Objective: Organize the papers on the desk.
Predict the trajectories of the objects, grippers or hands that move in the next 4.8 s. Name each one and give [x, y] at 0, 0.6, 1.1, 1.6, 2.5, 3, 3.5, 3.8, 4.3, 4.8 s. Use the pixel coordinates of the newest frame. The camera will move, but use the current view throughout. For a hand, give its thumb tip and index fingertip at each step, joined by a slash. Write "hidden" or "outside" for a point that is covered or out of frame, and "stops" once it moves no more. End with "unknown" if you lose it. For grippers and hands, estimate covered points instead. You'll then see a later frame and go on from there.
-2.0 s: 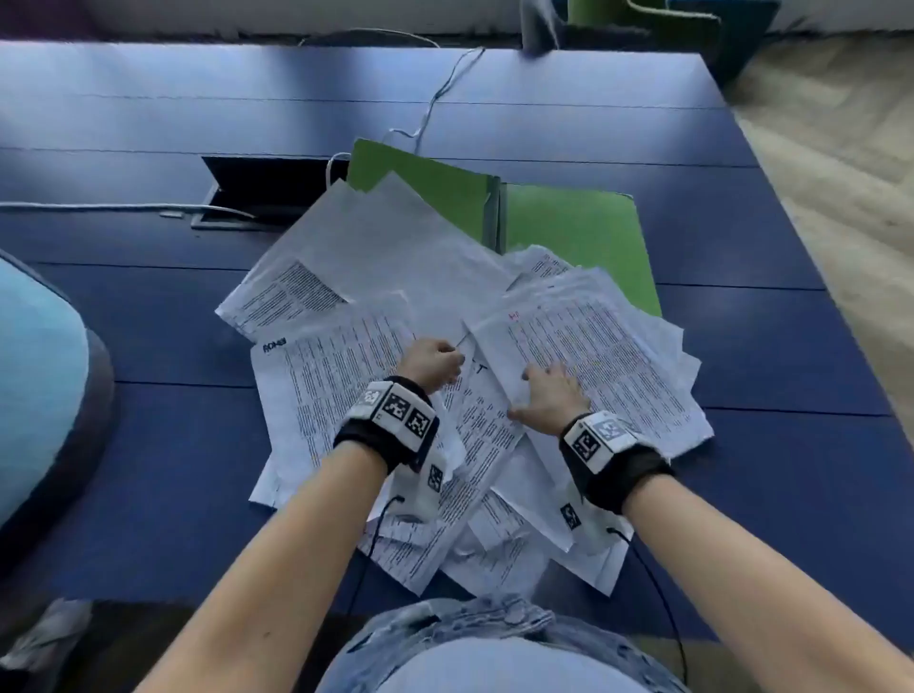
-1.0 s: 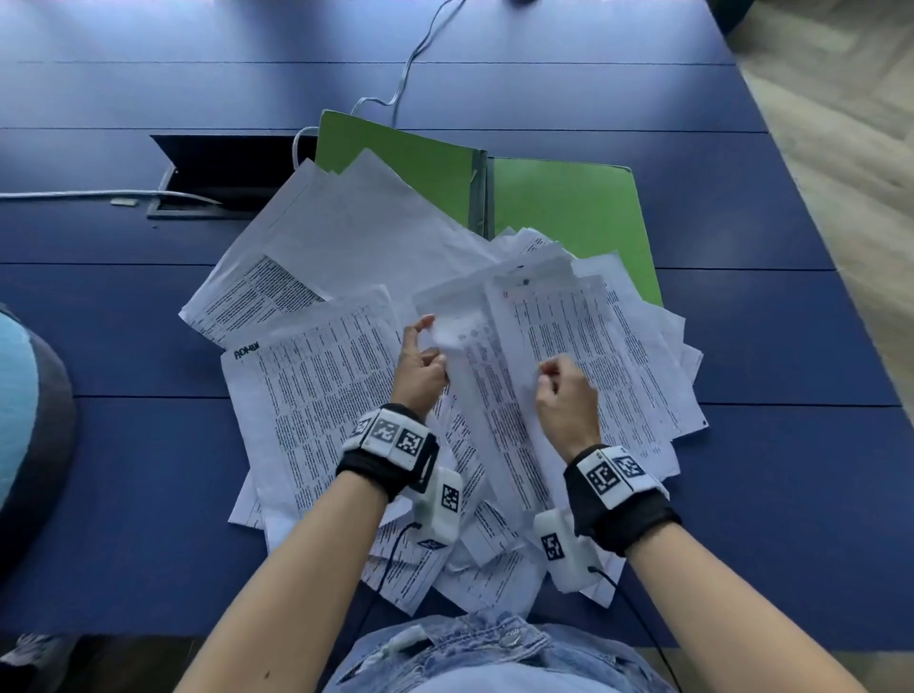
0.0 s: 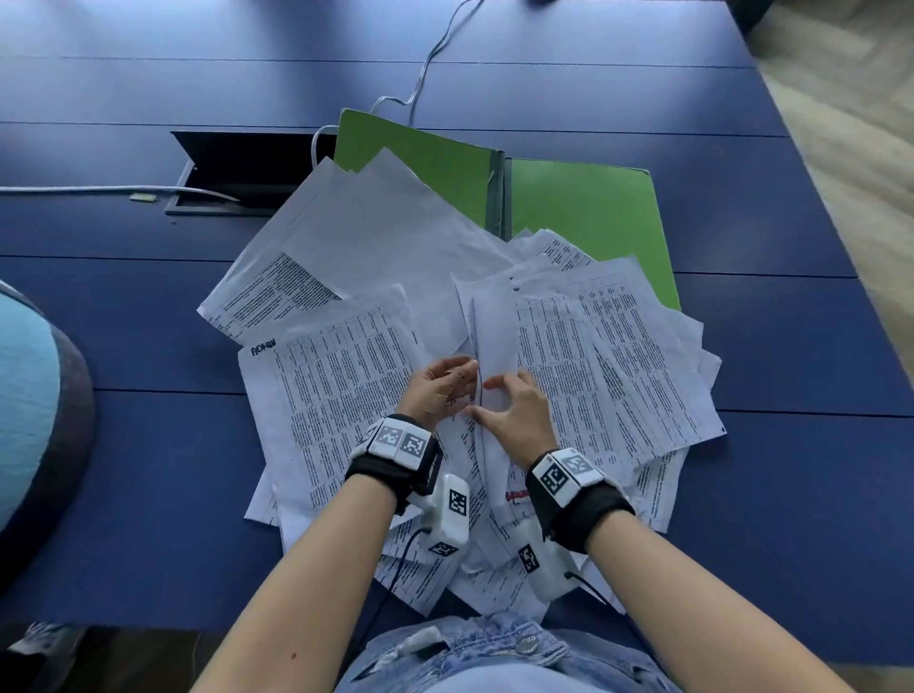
stack of printed sheets marked HR in red: [543, 393] [540, 385] [544, 392] [545, 394] [541, 392] [554, 385] [558, 395] [538, 364] [556, 145] [546, 268]
left hand: [472, 367]/[473, 362] [470, 385]/[455, 324] [512, 391]/[494, 371] [496, 395]/[491, 370] [473, 404]/[478, 374] [542, 396]/[488, 339] [500, 399]/[499, 361] [460, 381]/[476, 313] [419, 215]/[389, 172] [448, 251]/[417, 237]
right hand: [466, 407]/[483, 384] [506, 380]/[513, 392] [493, 370]/[514, 382] [489, 367]/[512, 378] [530, 378]/[538, 385] [574, 357]/[558, 360] [563, 391]/[545, 385] [590, 357]/[593, 368] [669, 212]/[690, 215] [670, 253]/[677, 264]

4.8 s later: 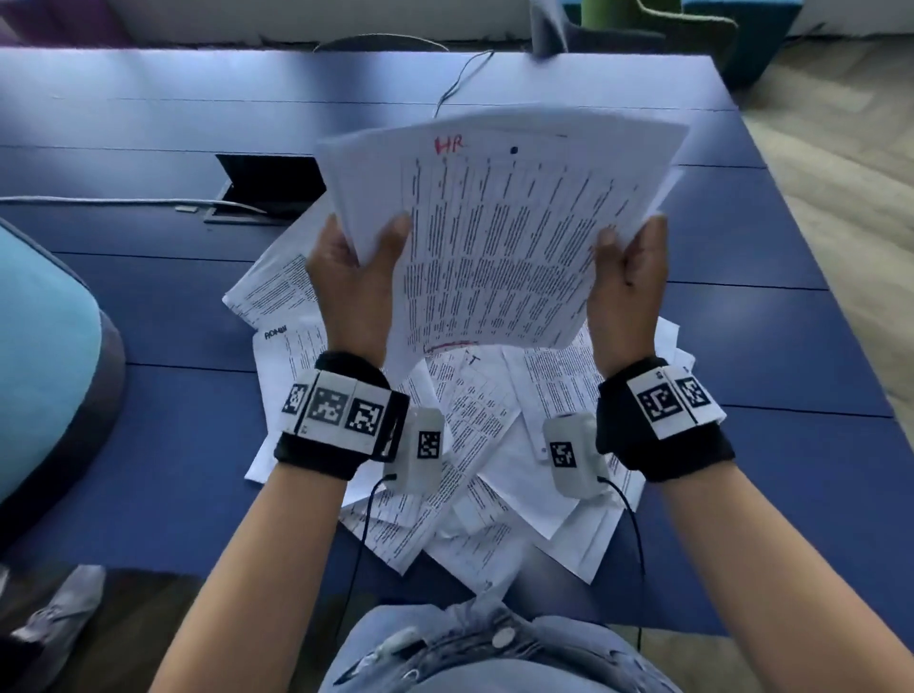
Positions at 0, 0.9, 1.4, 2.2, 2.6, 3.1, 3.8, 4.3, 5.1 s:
stack of printed sheets marked HR in red: [500, 236] [403, 305] [326, 414] [325, 423] [314, 421] [250, 237] [278, 289] [356, 409] [339, 425]
left hand: [417, 216]/[395, 206] [333, 300]/[310, 295] [246, 381]/[236, 382] [264, 397]/[247, 383] [264, 400]/[252, 385] [159, 225]/[159, 221] [210, 277]/[205, 257] [302, 384]/[305, 376] [303, 407]/[297, 398]
right hand: [606, 229]/[609, 237] [474, 316]/[479, 309] [389, 380]/[394, 376] [381, 385]/[391, 368] [352, 384]/[349, 377] [334, 249]/[341, 240] [331, 266]/[352, 264] [400, 386]/[409, 388] [384, 417]/[397, 376]

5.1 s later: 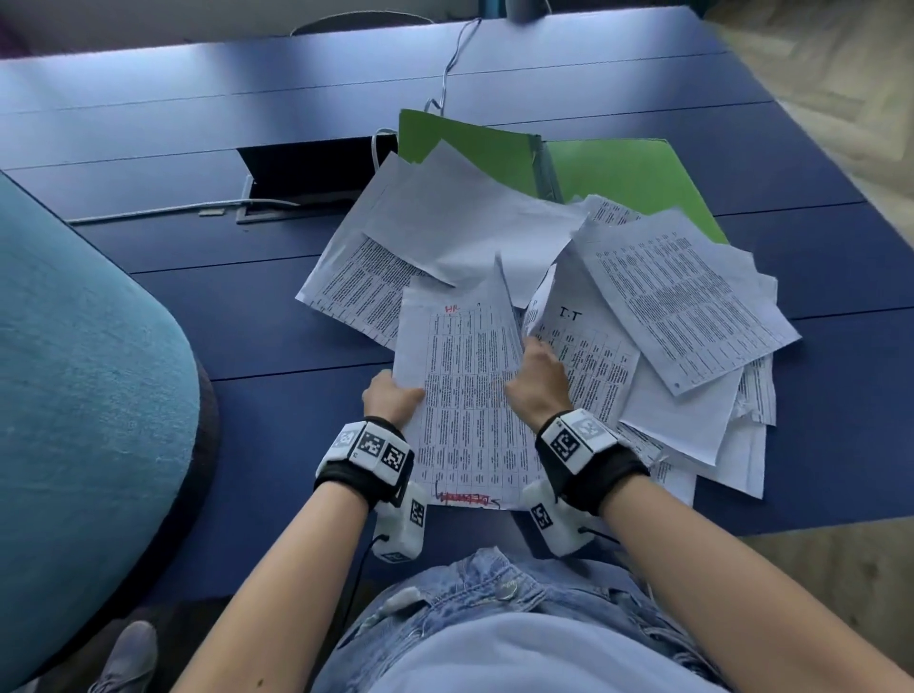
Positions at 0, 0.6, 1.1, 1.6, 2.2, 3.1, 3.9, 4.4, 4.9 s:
stack of printed sheets marked HR in red: [464, 397] [488, 399] [465, 419] [473, 420] [472, 426] [524, 410] [517, 321] [526, 284] [521, 277]
left hand: [419, 386]/[402, 381] [435, 361]/[406, 358] [398, 297]/[361, 264] [404, 299]/[427, 305] [398, 302]/[409, 300] [470, 385]/[433, 354] [442, 315]/[439, 298] [453, 241]/[423, 222] [449, 242]/[441, 231]
right hand: [519, 378]/[517, 337] [532, 381]/[531, 386] [532, 394]/[534, 398] [533, 395]/[534, 375] [513, 398]/[524, 401] [588, 378]/[612, 361] [597, 292]/[610, 263] [610, 245]/[646, 235] [612, 250]/[626, 242]

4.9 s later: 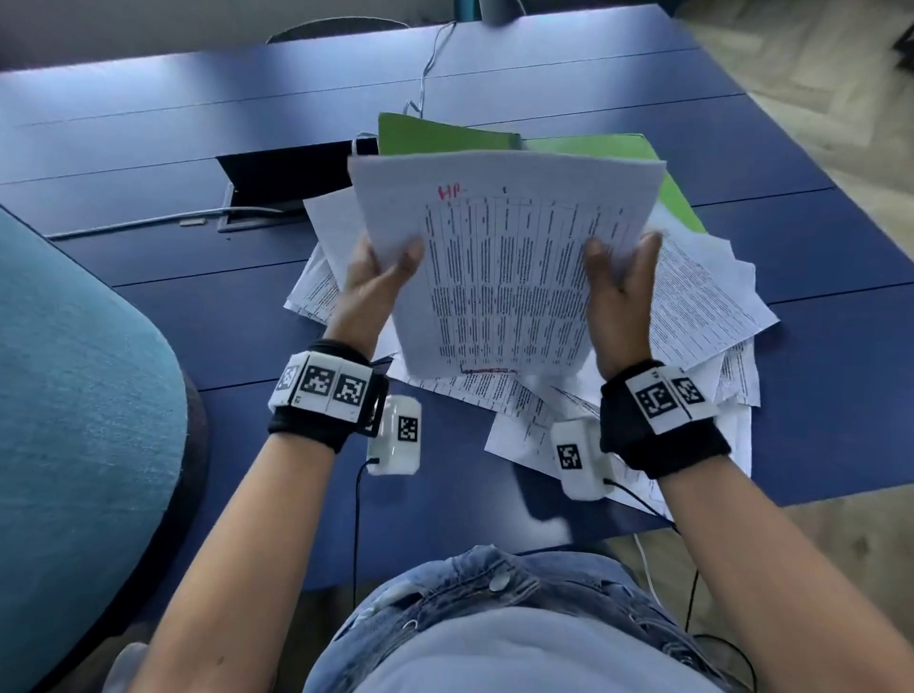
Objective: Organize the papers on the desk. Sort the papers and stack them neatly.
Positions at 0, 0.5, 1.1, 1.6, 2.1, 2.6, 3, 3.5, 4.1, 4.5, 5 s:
stack of printed sheets marked HR in red: [503, 269] [468, 257] [335, 362] [318, 400] [302, 403] stops
sheets headed TASK LIST with blank backs: [338, 229] [338, 229] [338, 229] [338, 229] [341, 222] [356, 203] [317, 167] [393, 352] [408, 364] [411, 368] [420, 371]
left hand: [432, 239]/[424, 230] [394, 221]/[396, 203] [277, 341]/[276, 340] [267, 414]/[222, 386] [372, 303]/[349, 262] [394, 315]/[376, 277] [340, 201]/[376, 220] [376, 335]/[374, 341] [386, 371]/[406, 353] [402, 343]/[363, 287] [402, 363]/[382, 302]
right hand: [592, 240]/[605, 233] [566, 224]/[598, 207] [410, 343]/[417, 324] [391, 389]/[395, 369] [450, 291]/[474, 268] [465, 213]/[466, 213] [411, 247]/[400, 244] [425, 325]/[421, 317] [418, 278]/[422, 328] [455, 345]/[437, 311] [429, 299]/[426, 328]

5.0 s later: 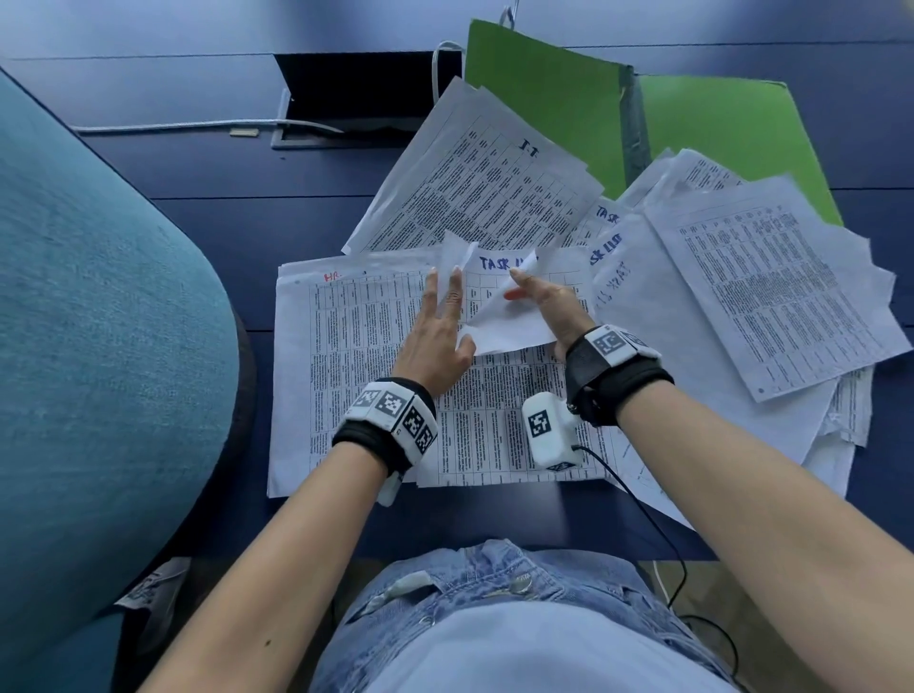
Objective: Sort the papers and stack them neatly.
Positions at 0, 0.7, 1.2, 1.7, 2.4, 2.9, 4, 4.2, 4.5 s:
sheets headed TASK LIST with blank backs: [503, 364] [511, 341] [539, 133] [476, 203] [380, 377] [363, 377] stops
bundle of printed sheets marked IT: [478, 186] [478, 186] [478, 186] [478, 186] [478, 186] [471, 195] [558, 97] [585, 149] [597, 271]
left hand: [468, 336]/[455, 264] [460, 301]/[469, 304] [423, 159]/[336, 103] [375, 205]/[373, 198] [312, 373]/[268, 343] [371, 270]/[354, 239] [438, 98]/[451, 83] [477, 137]/[485, 159] [519, 261]/[512, 271]
right hand: [509, 269]/[497, 299] [576, 258]/[582, 267] [657, 179]/[684, 175] [561, 227]/[584, 211] [449, 378]/[470, 329] [483, 292]/[506, 278] [655, 157]/[653, 165] [664, 170]/[678, 180] [641, 280]/[645, 279]

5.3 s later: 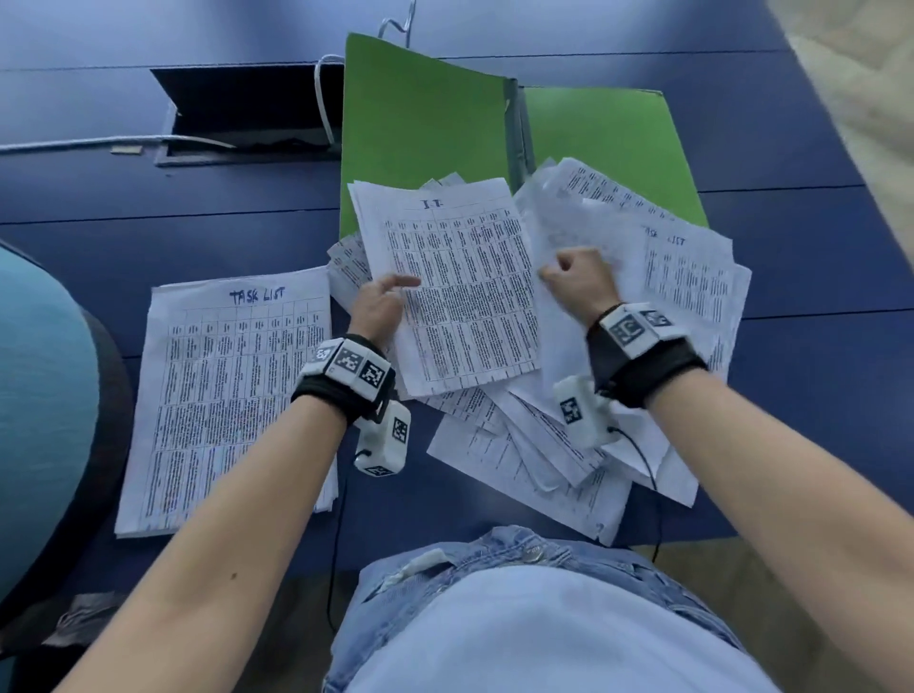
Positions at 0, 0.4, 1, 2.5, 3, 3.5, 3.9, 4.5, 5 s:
bundle of printed sheets marked IT: [457, 286] [464, 295] [358, 253] [477, 289] [473, 306] [470, 221] [416, 197] [245, 378] [241, 399]
printed table sheet: [593, 264] [475, 338] hidden hidden hidden hidden hidden hidden hidden
single sheet headed TASK LIST: [606, 332] [606, 332] [599, 304] [478, 291] hidden hidden hidden hidden hidden
left hand: [400, 298]/[425, 284] [436, 291]/[420, 303] [305, 255]/[307, 257] [383, 297]/[390, 262] [416, 301]/[412, 276] [409, 195]/[373, 170] [321, 191]/[296, 164] [151, 330]/[136, 314] [217, 369]/[147, 327]
right hand: [547, 270]/[564, 280] [454, 296]/[443, 331] [526, 380]/[511, 333] [536, 272]/[585, 268] [529, 290]/[525, 273] [543, 196]/[590, 168] [498, 206]/[498, 205] [338, 371]/[339, 364] [323, 381]/[325, 371]

